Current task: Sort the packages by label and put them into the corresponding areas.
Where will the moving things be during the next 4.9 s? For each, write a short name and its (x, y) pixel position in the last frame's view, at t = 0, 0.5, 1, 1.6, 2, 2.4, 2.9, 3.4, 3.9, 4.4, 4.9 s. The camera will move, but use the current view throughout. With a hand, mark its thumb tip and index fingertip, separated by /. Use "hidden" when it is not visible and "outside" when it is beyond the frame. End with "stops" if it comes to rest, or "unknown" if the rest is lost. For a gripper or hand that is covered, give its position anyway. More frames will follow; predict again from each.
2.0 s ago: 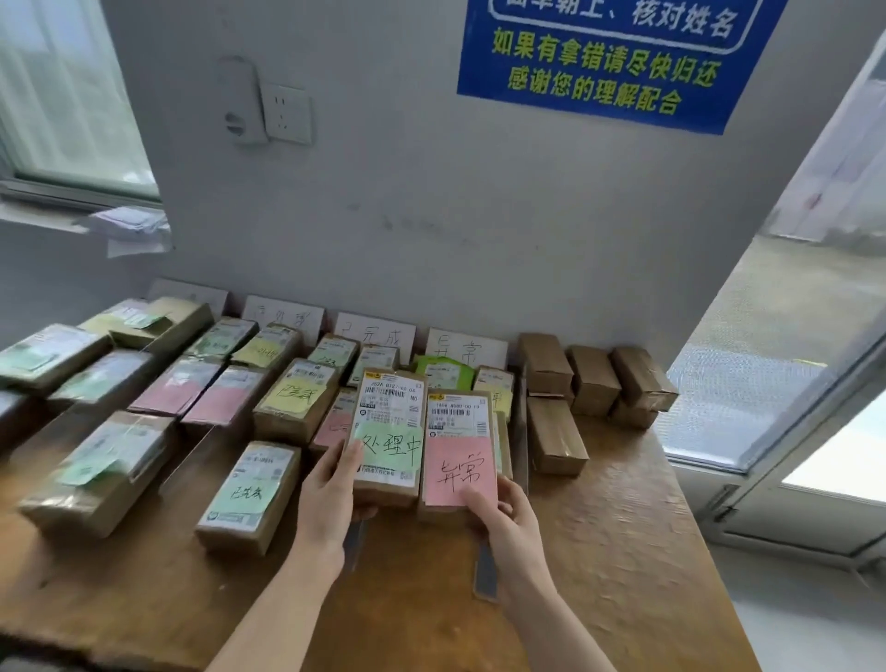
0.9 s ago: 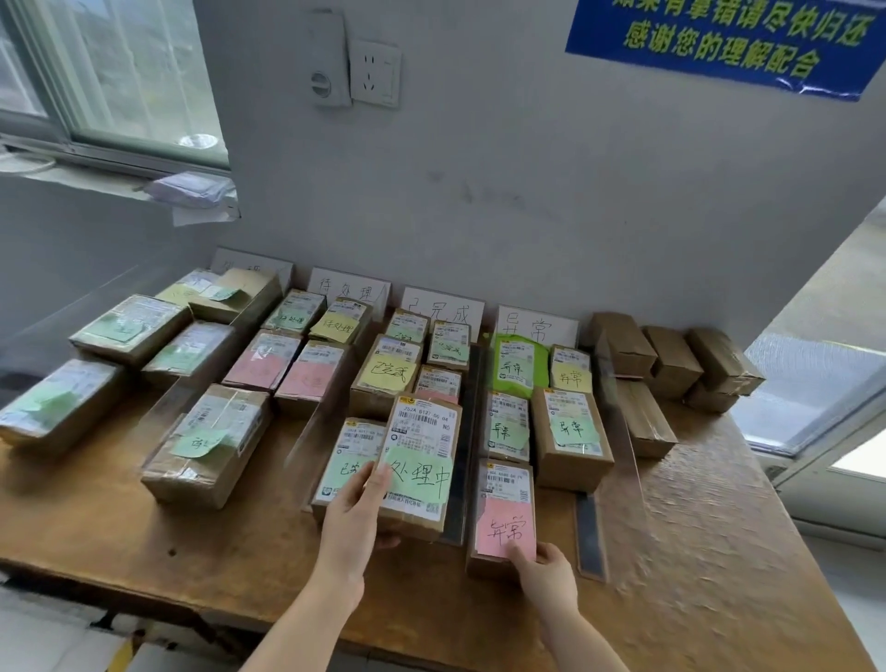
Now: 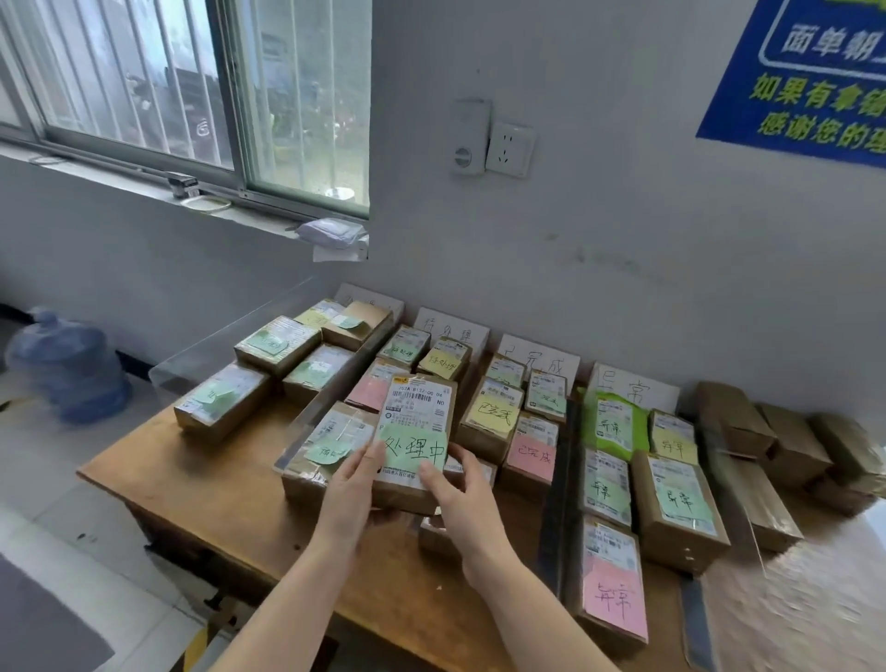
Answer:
cardboard box with green 处理中 note: (413, 438) (295, 395) (246, 382) (254, 416) (272, 419) (264, 414) (264, 414) (264, 414) hidden hidden hidden
left hand: (382, 440)/(391, 437) (258, 395)/(264, 400) (204, 375)/(214, 384) (213, 418)/(229, 404) (181, 469)/(204, 437) (219, 411)/(224, 410) (311, 369)/(318, 370) (478, 431)/(487, 420) (670, 495)/(671, 472) (791, 477)/(781, 457) (812, 454)/(789, 434)
right hand: (417, 460)/(439, 441) (287, 414)/(312, 399) (236, 392)/(265, 388) (254, 426)/(275, 425) (268, 433)/(291, 434) (250, 425)/(277, 420) (326, 401)/(358, 389) (531, 493)/(568, 476) (748, 566)/(772, 551) (845, 533)/(864, 527) (881, 508)/outside

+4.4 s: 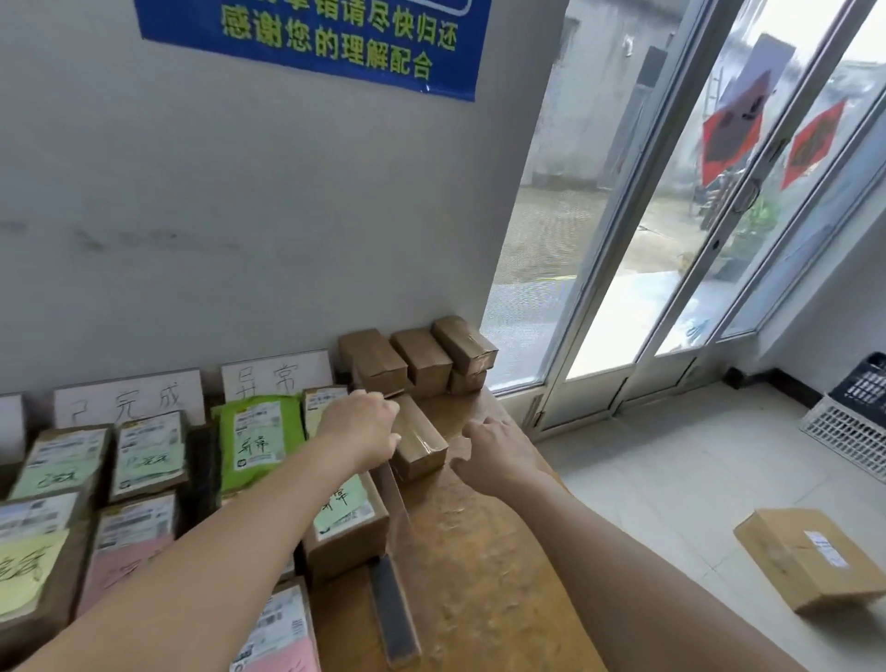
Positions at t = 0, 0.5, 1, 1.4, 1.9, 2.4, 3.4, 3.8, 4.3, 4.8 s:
small cardboard box with pink 待处理 note: (371, 360) (371, 360) (371, 360) (370, 354) (407, 339) (441, 339) (443, 382) (443, 380) (373, 412) (150, 586)
larger cardboard box with pink 待处理 note: (464, 344) (464, 344) (464, 344) (458, 340) (462, 331) (479, 330) (492, 383) (489, 352) (453, 380) (282, 503)
left hand: (401, 428)/(394, 407) (427, 376)/(409, 363) (417, 364)/(391, 357) (412, 365)/(394, 341) (413, 329)/(392, 319) (479, 329)/(432, 328) (473, 367)/(442, 373) (460, 374)/(457, 376) (381, 416)/(377, 411) (123, 668)/(97, 617)
right hand: (452, 454)/(466, 433) (480, 392)/(486, 384) (464, 358)/(474, 341) (457, 361)/(468, 338) (488, 332)/(477, 342) (490, 353)/(471, 348) (512, 338)/(502, 357) (491, 371)/(490, 362) (471, 382)/(456, 354) (299, 544)/(308, 486)

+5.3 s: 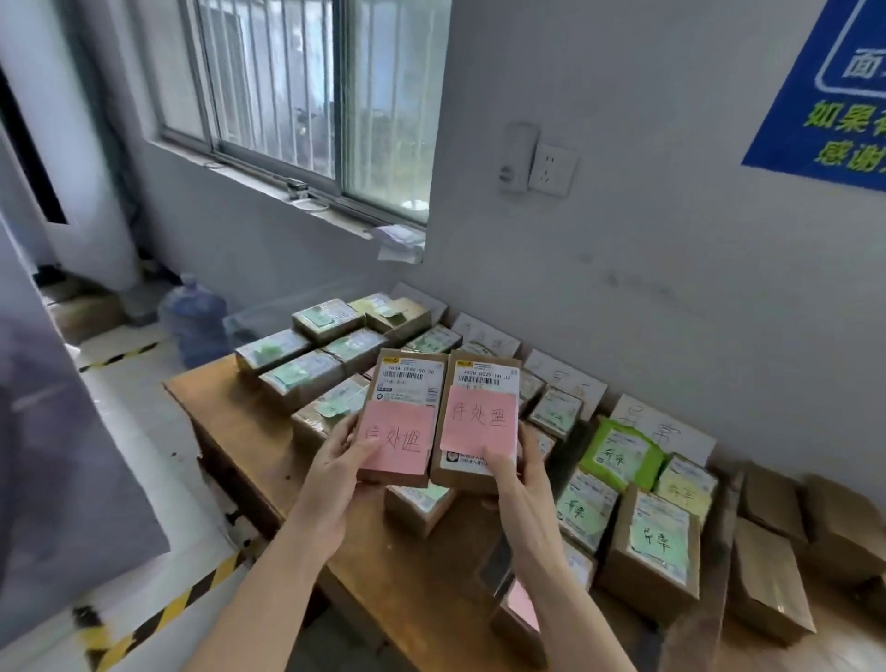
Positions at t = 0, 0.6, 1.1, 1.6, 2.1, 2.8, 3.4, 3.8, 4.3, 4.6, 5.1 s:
small cardboard box with pink 待处理 note: (400, 416) (229, 369) (234, 326) (285, 289) (332, 268) (385, 293) (360, 308) (357, 315) (366, 322) (370, 313) (404, 307)
larger cardboard box with pink 待处理 note: (479, 421) (358, 393) (352, 372) (381, 351) (431, 343) (462, 416) (418, 478) (420, 500) (417, 494) (408, 500) (408, 500)
left hand: (381, 437)/(373, 413) (206, 378)/(208, 374) (218, 332)/(221, 332) (274, 294)/(276, 297) (325, 280)/(328, 280) (380, 310)/(376, 300) (356, 329)/(356, 318) (354, 335)/(353, 323) (359, 337)/(362, 330) (364, 330)/(368, 322) (398, 320)/(406, 317)
right hand: (481, 441)/(511, 414) (298, 383)/(334, 375) (281, 336)/(317, 339) (327, 304)/(351, 313) (360, 282)/(392, 298) (412, 358)/(437, 363) (361, 407)/(386, 415) (368, 436)/(387, 444) (357, 431)/(389, 439) (358, 342)/(389, 350) (412, 322)/(431, 321)

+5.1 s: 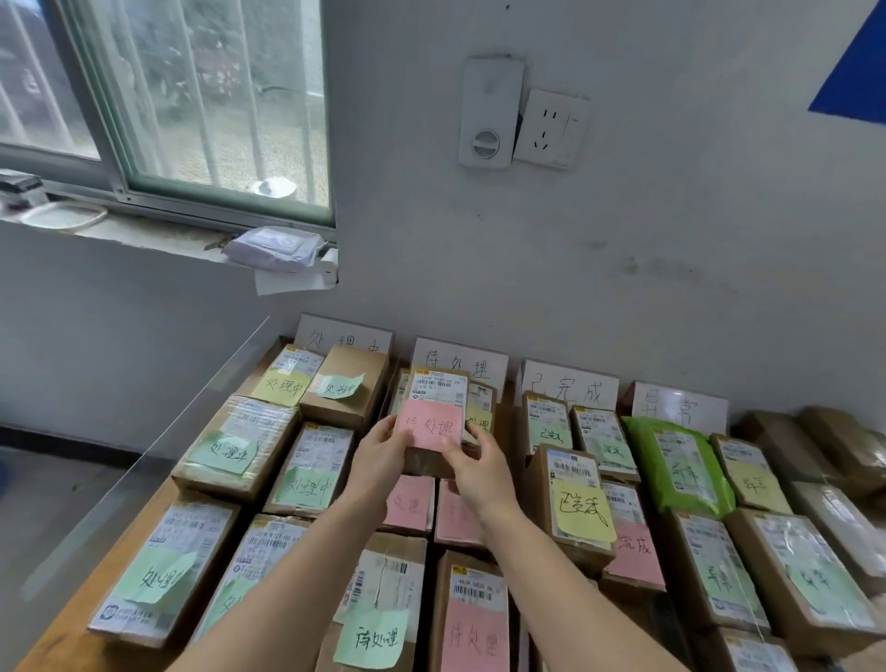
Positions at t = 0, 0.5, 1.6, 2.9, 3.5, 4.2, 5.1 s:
small cardboard box with pink 待处理 note: (432, 418) (425, 384) stops
cardboard box with pink 已完成 note: (842, 527) (842, 527) (842, 527) (842, 527) (842, 527) (837, 519) outside
left hand: (407, 428)/(415, 417) (406, 405)/(407, 402) (488, 466)/(494, 442) outside outside (878, 555)/(838, 496) outside
right hand: (446, 432)/(461, 412) (436, 405)/(439, 389) (543, 508)/(556, 473) outside outside outside outside

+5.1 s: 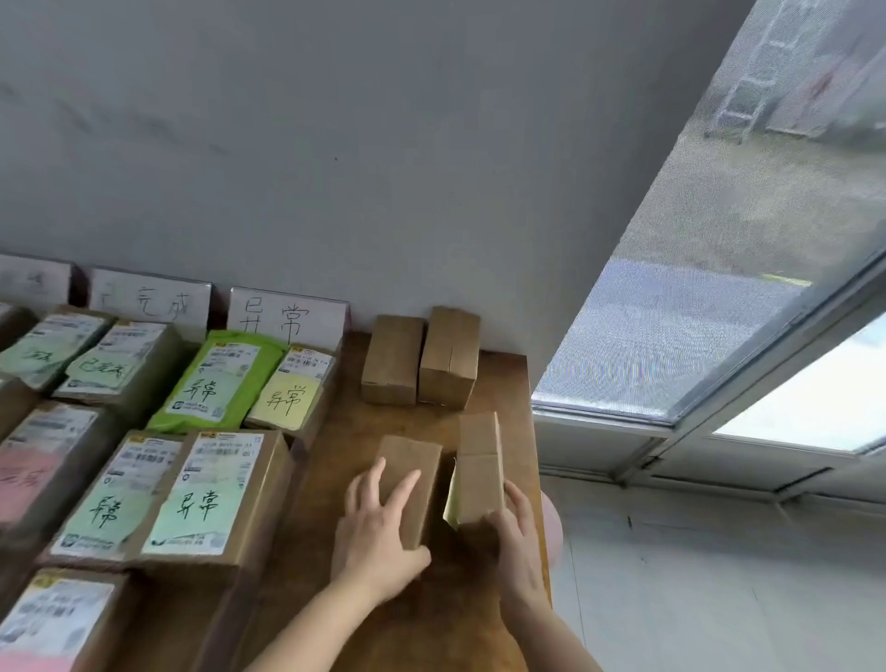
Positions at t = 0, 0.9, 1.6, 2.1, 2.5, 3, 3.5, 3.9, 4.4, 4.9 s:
cardboard box with pink 已完成 note: (404, 488) (385, 510) (159, 590) outside outside outside outside outside outside outside
cardboard box with yellow 异常 note: (476, 471) (465, 509) (299, 555) outside outside outside outside stops
left hand: (427, 542)/(419, 464) (391, 546)/(353, 495) (67, 647)/(115, 585) outside outside outside outside outside outside outside
right hand: (481, 510)/(492, 484) (464, 544)/(488, 529) (288, 663)/(344, 585) outside outside outside outside outside outside outside

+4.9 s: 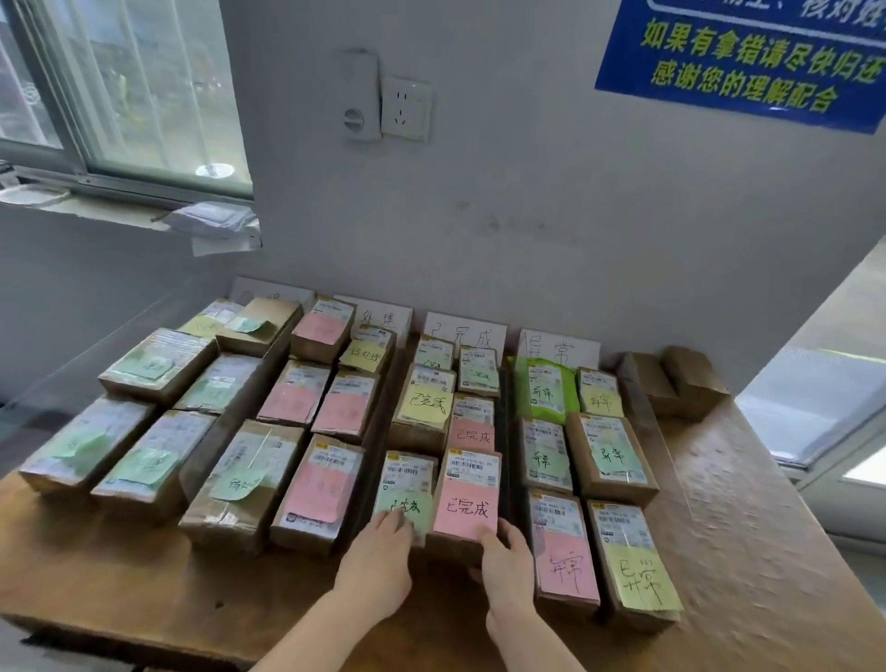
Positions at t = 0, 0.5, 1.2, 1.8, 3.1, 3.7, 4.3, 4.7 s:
cardboard box with pink 已完成 note: (467, 502) (470, 519) (476, 520) (476, 520) hidden hidden hidden hidden
cardboard box with pink 处理中 note: (648, 384) (648, 384) (648, 384) (648, 384) (648, 384) (645, 375) (678, 424) (683, 433)
cardboard box with a torn hole: (694, 381) (694, 381) (694, 381) (694, 381) (694, 381) (693, 369) (719, 426) (734, 416)
left hand: (406, 555)/(416, 503) (398, 556)/(417, 507) (469, 499)/(477, 479) (668, 481)/(659, 465) (686, 407)/(671, 388) (679, 400)/(643, 377) (670, 433)/(655, 417) (699, 447)/(663, 434)
right hand: (482, 528)/(492, 519) (493, 549)/(504, 538) (532, 504)/(543, 478) (771, 521)/(768, 496) (713, 397)/(714, 382) (683, 384)/(702, 363) (752, 443)/(742, 441) (731, 424)/(736, 414)

